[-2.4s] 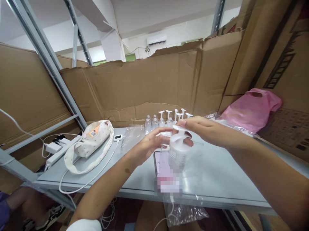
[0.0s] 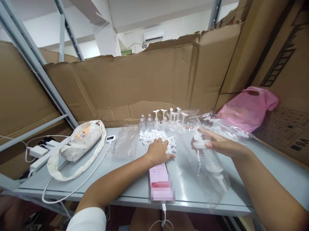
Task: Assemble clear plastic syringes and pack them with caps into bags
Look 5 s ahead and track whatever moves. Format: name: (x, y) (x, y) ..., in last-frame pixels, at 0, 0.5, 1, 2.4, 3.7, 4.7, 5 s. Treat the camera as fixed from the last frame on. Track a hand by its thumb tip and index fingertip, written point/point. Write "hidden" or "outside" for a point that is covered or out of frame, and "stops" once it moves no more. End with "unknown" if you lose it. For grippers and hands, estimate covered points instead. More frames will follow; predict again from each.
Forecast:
clear syringe with white plunger: (209, 157) (205, 158) (208, 168) (194, 177) (194, 154) (188, 164) (188, 165)
clear zip bag: (207, 162) (202, 162) (208, 173) (196, 187) (193, 164) (190, 172) (190, 171)
handful of white nozzle caps: (163, 144) (163, 144) (156, 137) (159, 140) (198, 183) (199, 191) (197, 191)
left hand: (176, 156)/(167, 146) (165, 149)/(165, 145) (157, 138)/(157, 139) (159, 139)/(162, 139) (167, 156)/(171, 152) (158, 134)/(163, 133) (156, 131)/(159, 132)
right hand: (197, 140)/(185, 133) (200, 143)/(184, 130) (188, 144)/(180, 138) (177, 162)/(164, 150) (188, 140)/(179, 128) (177, 150)/(168, 138) (177, 149)/(169, 138)

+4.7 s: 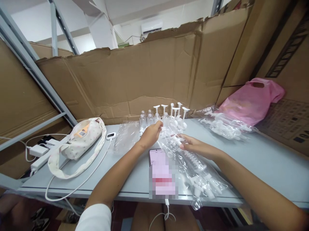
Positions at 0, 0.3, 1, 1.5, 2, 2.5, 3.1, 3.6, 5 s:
clear syringe with white plunger: (191, 159) (191, 160) (191, 159) (189, 161) (193, 153) (191, 161) (181, 158) (178, 166) (175, 165)
clear zip bag: (192, 167) (192, 166) (193, 168) (192, 169) (191, 161) (191, 167) (175, 162) (169, 157) (167, 169)
handful of white nozzle caps: (202, 186) (201, 186) (200, 187) (201, 187) (198, 180) (201, 187) (178, 184) hidden hidden
left hand: (159, 130)/(164, 128) (157, 127)/(160, 128) (152, 132)/(154, 130) (155, 133)/(158, 129) (153, 141)/(154, 138) (155, 130)/(153, 128) (162, 135)/(162, 128) (150, 132)/(154, 122) (178, 144)/(179, 140)
right hand: (179, 146)/(170, 134) (179, 145)/(171, 134) (179, 145)/(171, 134) (178, 149)/(169, 138) (185, 139)/(177, 130) (179, 146)/(172, 135) (176, 146)/(167, 130) (189, 126)/(184, 126) (193, 147)/(184, 141)

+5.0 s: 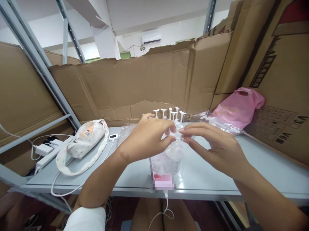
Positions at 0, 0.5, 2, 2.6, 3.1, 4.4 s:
clear syringe with white plunger: (173, 154) (172, 157) (181, 154) (189, 145) (216, 122) (190, 129)
clear zip bag: (167, 157) (168, 159) (178, 153) (181, 149) (210, 121) (189, 130)
handful of white nozzle caps: hidden hidden hidden (179, 168) (199, 142) (195, 134)
left hand: (175, 138)/(176, 135) (177, 133)/(176, 137) (167, 135)/(165, 129) (173, 136)/(168, 131) (174, 152)/(173, 154) (153, 140)/(156, 135)
right hand: (187, 140)/(180, 134) (183, 134)/(182, 137) (196, 138)/(190, 126) (187, 157)/(187, 144) (211, 134)/(219, 123) (162, 125)/(167, 123)

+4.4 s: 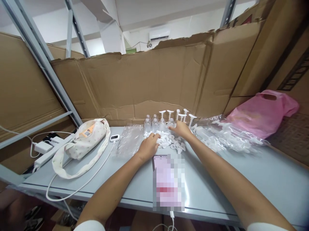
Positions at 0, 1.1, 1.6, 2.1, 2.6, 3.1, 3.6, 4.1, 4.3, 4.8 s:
clear syringe barrel: (171, 124) (172, 142) (172, 146) (170, 147) (170, 147) (165, 135) (162, 133) (166, 132) (165, 133) (167, 139)
white plunger with ring collar: (191, 122) (191, 122) (191, 122) (191, 122) (191, 122) (189, 123) (201, 115) (199, 124) (197, 128) (194, 131)
small white nozzle cap: hidden (159, 143) (161, 145) (158, 143) (156, 141) (154, 138) (152, 138) (153, 137) (151, 136) (152, 141)
left hand: (158, 145)/(160, 140) (163, 145)/(162, 142) (161, 148)/(164, 144) (159, 149)/(161, 145) (159, 148)/(161, 146) (156, 142)/(157, 139) (154, 141)/(155, 137) (155, 139)/(155, 133) (155, 139)/(154, 132) (162, 146)/(159, 136)
right hand: (168, 128)/(174, 127) (175, 146)/(170, 142) (170, 152)/(168, 141) (168, 153)/(167, 142) (168, 152)/(168, 143) (188, 117)/(192, 120) (196, 117)/(196, 123) (195, 123)/(191, 126) (192, 127)/(189, 128) (190, 130)/(186, 132)

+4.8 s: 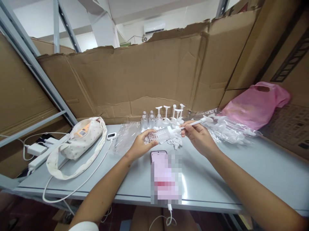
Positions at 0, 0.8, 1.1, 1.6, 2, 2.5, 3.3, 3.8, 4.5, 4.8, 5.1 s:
clear syringe barrel: (162, 135) (163, 136) (165, 135) (165, 133) (164, 139) (162, 137) (163, 135) (163, 136) (193, 120) (197, 136) (185, 147)
white plunger with ring collar: (190, 125) (186, 134) (188, 131) (190, 127) (184, 135) (178, 137) (177, 136) (178, 135) (222, 118) (241, 126) (223, 138)
small white nozzle cap: (149, 138) hidden hidden (151, 137) (151, 142) hidden hidden hidden (169, 121) (164, 141) (157, 153)
clear zip bag: hidden hidden hidden hidden (125, 135) (127, 144) (127, 145) (123, 151) (99, 166) (106, 203) (115, 195)
left hand: (159, 142)/(156, 132) (158, 142)/(159, 133) (158, 142)/(160, 133) (162, 141)/(156, 130) (145, 148)/(145, 131) (125, 165)/(128, 162) (121, 156)/(123, 156) (118, 140)/(120, 141) (57, 142)/(57, 148) (133, 140)/(130, 141) (149, 145)/(148, 146)
right hand: (186, 125)/(182, 127) (177, 128)/(178, 136) (178, 127)/(181, 139) (200, 115)/(181, 126) (189, 126)/(177, 131) (184, 135)/(174, 136) (181, 134)/(172, 135) (182, 131)/(174, 133) (222, 116)/(221, 120) (244, 117)/(233, 128) (234, 130)/(214, 136)

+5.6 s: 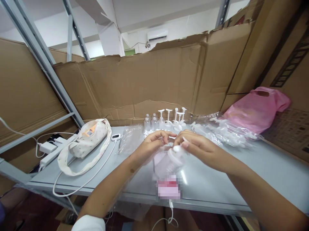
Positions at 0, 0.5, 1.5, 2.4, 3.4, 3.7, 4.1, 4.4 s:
clear syringe barrel: (168, 164) (158, 189) (206, 148) (198, 152) (201, 167) (201, 166) (200, 165) (201, 162)
white plunger with ring collar: (177, 151) (166, 180) (198, 126) (188, 136) (182, 150) (182, 148) (183, 147) (187, 144)
small white nozzle cap: hidden hidden hidden (214, 172) (220, 182) (219, 181) (216, 179) (214, 177)
clear zip bag: (142, 180) (158, 170) (199, 137) (194, 152) (193, 165) (193, 164) (194, 163) (193, 160)
handful of white nozzle caps: hidden hidden (161, 141) (164, 140) (165, 129) (164, 128) (167, 135) (196, 175)
left hand: (170, 142)/(165, 144) (171, 127)/(166, 136) (162, 146)/(165, 139) (164, 144)/(164, 142) (167, 132)/(169, 129) (164, 131)/(165, 128) (164, 134)/(166, 130) (151, 123)/(150, 123)
right hand: (180, 144)/(176, 152) (212, 153)/(192, 124) (202, 128)/(191, 121) (189, 135)/(183, 132) (183, 153)/(176, 144) (184, 152)/(177, 143) (183, 151)/(177, 142) (185, 145)/(181, 137)

